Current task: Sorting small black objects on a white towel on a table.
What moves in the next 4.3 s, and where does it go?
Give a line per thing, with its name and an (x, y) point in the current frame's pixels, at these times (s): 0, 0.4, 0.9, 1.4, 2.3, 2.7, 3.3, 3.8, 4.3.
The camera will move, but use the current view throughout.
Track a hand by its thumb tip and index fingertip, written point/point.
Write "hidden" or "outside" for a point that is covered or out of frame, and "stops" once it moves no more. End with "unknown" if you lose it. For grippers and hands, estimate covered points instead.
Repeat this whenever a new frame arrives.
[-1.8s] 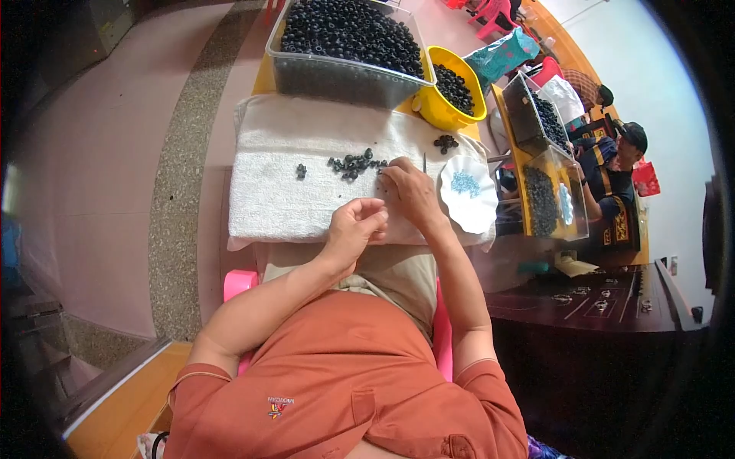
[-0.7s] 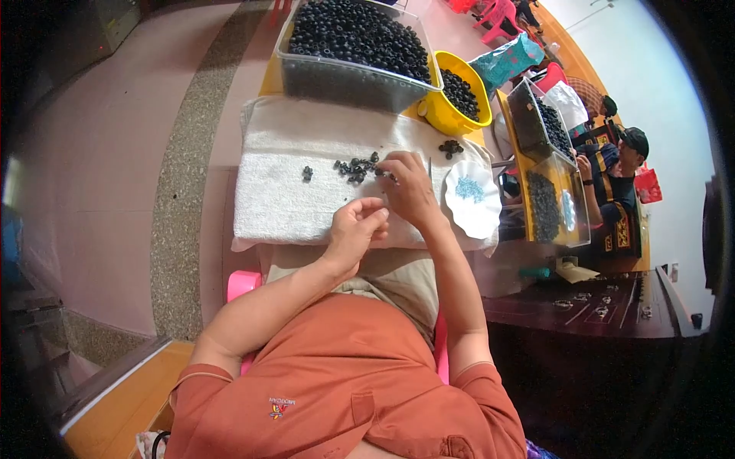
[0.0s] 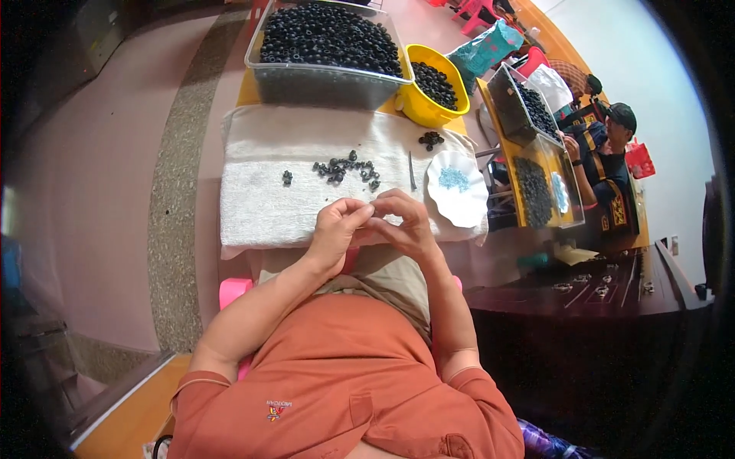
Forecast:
left hand: (367, 208)/(369, 210) (371, 208)/(369, 211) (372, 214)/(370, 211) (373, 216)/(373, 210) (376, 217)/(376, 212) (374, 217)/(375, 215) (374, 215)/(375, 214) (375, 216)/(375, 216) (382, 224)/(382, 225)
right hand: (371, 222)/(373, 207) (371, 223)/(371, 211) (376, 228)/(376, 212) (399, 224)/(396, 211) (452, 199)/(446, 194) (384, 223)/(385, 214) (387, 223)/(388, 218) (384, 226)/(385, 222) (385, 236)/(388, 230)

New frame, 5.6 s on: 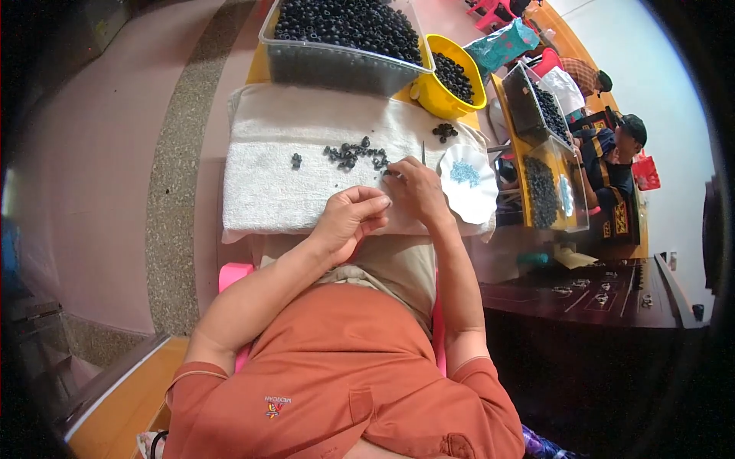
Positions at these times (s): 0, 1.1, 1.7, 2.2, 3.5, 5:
right hand: (391, 177)/(392, 171) (395, 169)/(397, 160) (390, 163)/(385, 156) (386, 157)/(383, 150) (402, 173)/(402, 168) (390, 202)/(388, 196)

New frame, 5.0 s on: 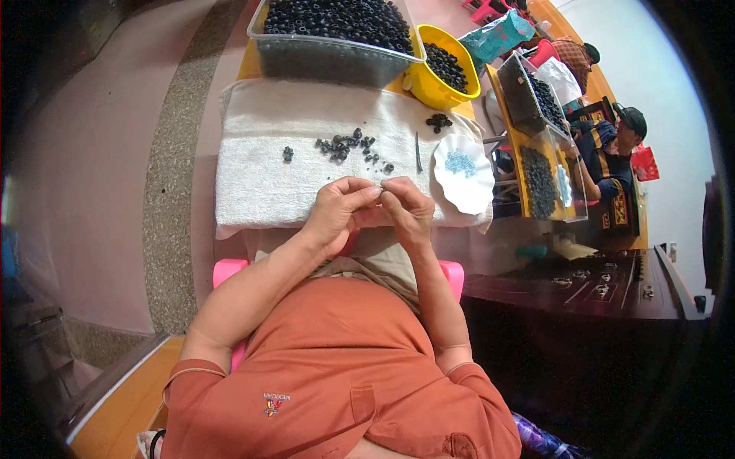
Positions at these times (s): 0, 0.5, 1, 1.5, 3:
small black plastic piece: (381, 188) (384, 192) (384, 194) hidden (400, 183)
right hand: (383, 194)/(382, 187) (388, 196)/(383, 189) (378, 203)/(385, 185) (375, 199)/(381, 183) (398, 190)/(406, 178)

